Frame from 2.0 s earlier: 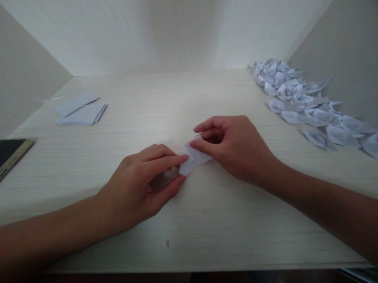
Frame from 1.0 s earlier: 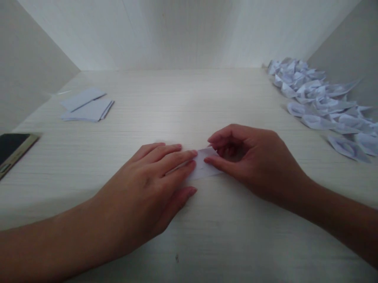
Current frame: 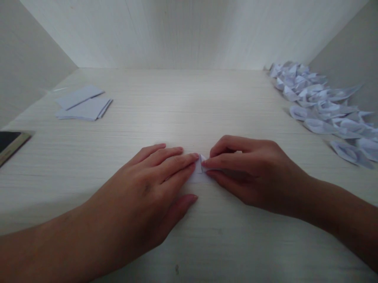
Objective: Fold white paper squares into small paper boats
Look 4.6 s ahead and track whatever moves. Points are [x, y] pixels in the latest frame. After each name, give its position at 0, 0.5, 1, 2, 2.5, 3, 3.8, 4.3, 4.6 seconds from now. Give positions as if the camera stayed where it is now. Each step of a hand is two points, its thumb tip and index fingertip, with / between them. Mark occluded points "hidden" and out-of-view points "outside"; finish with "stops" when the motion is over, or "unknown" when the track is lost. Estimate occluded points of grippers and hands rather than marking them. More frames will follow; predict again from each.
white folded paper: [200, 168] [199, 170] [199, 171] [199, 168] [199, 168] [199, 170] [199, 171] [203, 177] [200, 174]
left hand: [192, 187]/[202, 166] [192, 191]/[204, 169] [190, 195]/[197, 191] [189, 200]/[196, 194] [194, 200]/[198, 191] [192, 207]/[192, 203] [198, 217]/[198, 180] [204, 207]/[205, 171] [205, 210]/[206, 176]
right hand: [211, 169]/[205, 176] [214, 173]/[208, 185] [208, 174]/[206, 186] [207, 176]/[208, 182] [210, 175]/[214, 185] [203, 185]/[203, 178] [220, 201]/[205, 181] [218, 215]/[211, 190] [215, 209]/[209, 187]

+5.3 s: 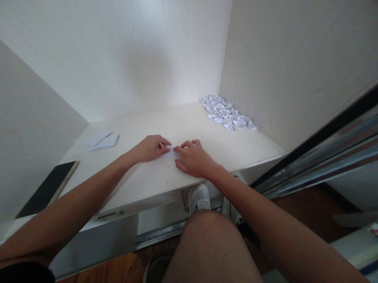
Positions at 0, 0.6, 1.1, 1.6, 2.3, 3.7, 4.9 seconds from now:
white folded paper: [169, 150] [167, 151] [174, 140] [180, 128] [180, 129] [182, 129] [179, 126]
right hand: [176, 159]/[175, 152] [176, 160]/[174, 154] [188, 139]/[188, 136] [183, 128]/[184, 128] [183, 126]/[181, 125] [187, 129]/[184, 126] [179, 126]/[182, 126]

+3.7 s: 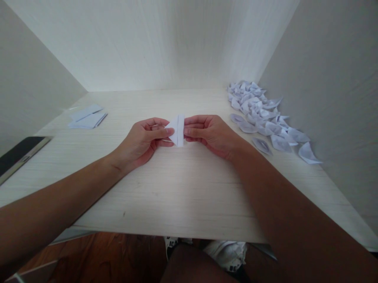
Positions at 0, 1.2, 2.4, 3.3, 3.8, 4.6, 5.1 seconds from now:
left hand: [174, 131]/[170, 125] [177, 127]/[167, 125] [179, 124]/[174, 128] [178, 128]/[172, 121] [179, 128]/[175, 125] [178, 128]/[172, 113] [180, 132]/[181, 126]
right hand: [182, 133]/[181, 125] [174, 123]/[178, 125] [173, 128]/[175, 121] [175, 131]/[175, 124] [176, 131]/[175, 123] [182, 124]/[186, 117] [180, 117]/[184, 123]

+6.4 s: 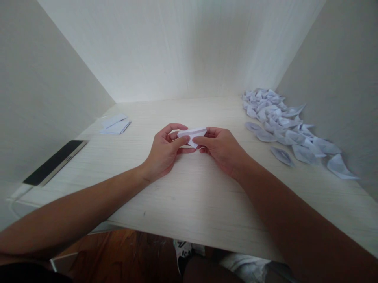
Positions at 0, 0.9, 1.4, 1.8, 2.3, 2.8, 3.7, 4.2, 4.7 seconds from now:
left hand: [192, 137]/[187, 129] [195, 135]/[185, 124] [196, 139]/[191, 129] [191, 133]/[182, 126] [191, 134]/[185, 129] [193, 140]/[189, 130] [194, 134]/[175, 127] [195, 139]/[189, 128] [192, 139]/[189, 126]
right hand: [192, 139]/[193, 137] [189, 139]/[192, 134] [192, 138]/[195, 131] [199, 133]/[206, 125] [195, 135]/[196, 131] [193, 136]/[191, 130] [198, 131]/[197, 133] [189, 137]/[190, 131] [192, 137]/[190, 129]

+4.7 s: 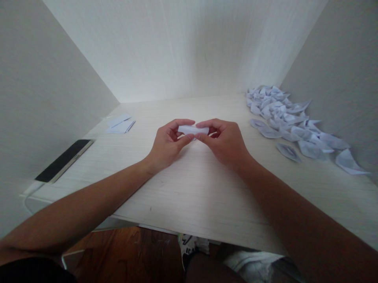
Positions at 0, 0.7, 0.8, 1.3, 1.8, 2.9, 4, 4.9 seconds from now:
white folded paper: [193, 131] [190, 134] [190, 135] [189, 134] [191, 136] [196, 141] [207, 140] [199, 146]
left hand: [196, 136]/[193, 123] [196, 137]/[192, 129] [196, 140]/[194, 129] [194, 137]/[190, 131] [197, 133]/[195, 133] [194, 135]/[190, 137] [189, 142]/[195, 126] [195, 142]/[193, 137]
right hand: [196, 134]/[194, 127] [195, 136]/[190, 137] [197, 136]/[191, 138] [195, 135]/[190, 139] [196, 134]/[194, 140] [201, 137]/[204, 143] [217, 143]/[219, 146] [198, 150]/[195, 158]

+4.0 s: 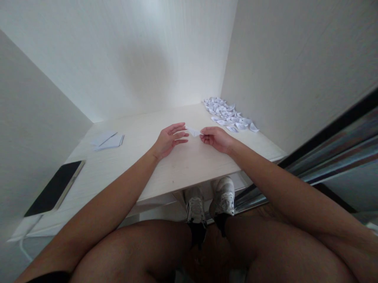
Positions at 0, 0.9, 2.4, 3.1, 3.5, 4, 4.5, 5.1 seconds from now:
white folded paper: [194, 132] [192, 135] [193, 138] [192, 139] [190, 138] [189, 139] [192, 140] [194, 141]
left hand: [187, 132]/[185, 125] [190, 132]/[186, 131] [195, 137]/[190, 138] [194, 138]/[191, 140] [193, 134]/[189, 138] [195, 137]/[186, 135] [195, 137]/[190, 134] [196, 139]/[194, 135]
right hand: [200, 132]/[201, 134] [191, 138]/[190, 143] [193, 138]/[194, 141] [190, 139]/[192, 143] [193, 137]/[194, 138] [190, 142]/[191, 142] [193, 137]/[193, 140] [194, 135]/[192, 139]

